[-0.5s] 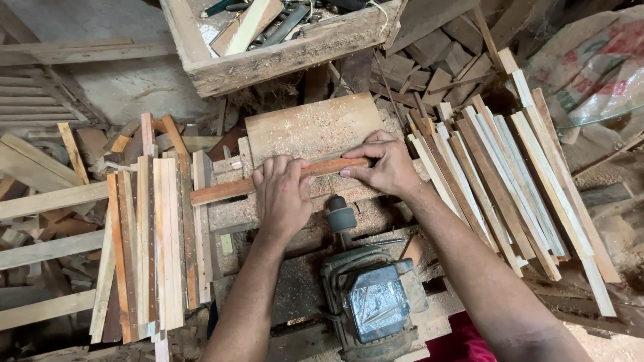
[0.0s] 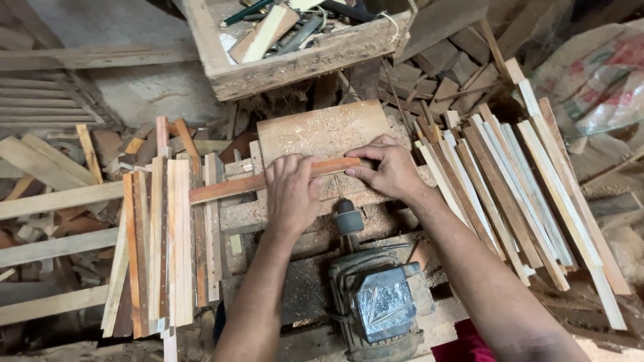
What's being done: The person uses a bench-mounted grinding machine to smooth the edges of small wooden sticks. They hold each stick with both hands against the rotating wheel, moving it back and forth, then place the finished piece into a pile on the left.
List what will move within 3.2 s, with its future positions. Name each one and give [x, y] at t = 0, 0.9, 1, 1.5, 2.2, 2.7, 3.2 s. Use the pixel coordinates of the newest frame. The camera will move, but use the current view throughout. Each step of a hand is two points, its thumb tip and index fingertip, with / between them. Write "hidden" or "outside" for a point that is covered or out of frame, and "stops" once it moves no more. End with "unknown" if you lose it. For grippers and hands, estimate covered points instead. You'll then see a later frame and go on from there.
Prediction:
reddish-brown wooden stick: [276, 178] [275, 186] [275, 186] [261, 183] [260, 187] [261, 189] [263, 176]
left hand: [317, 179]/[316, 164] [317, 183]/[317, 173] [318, 183]/[318, 174] [315, 181]/[317, 168] [315, 182]/[315, 172] [316, 183]/[317, 176] [283, 188]/[271, 167]

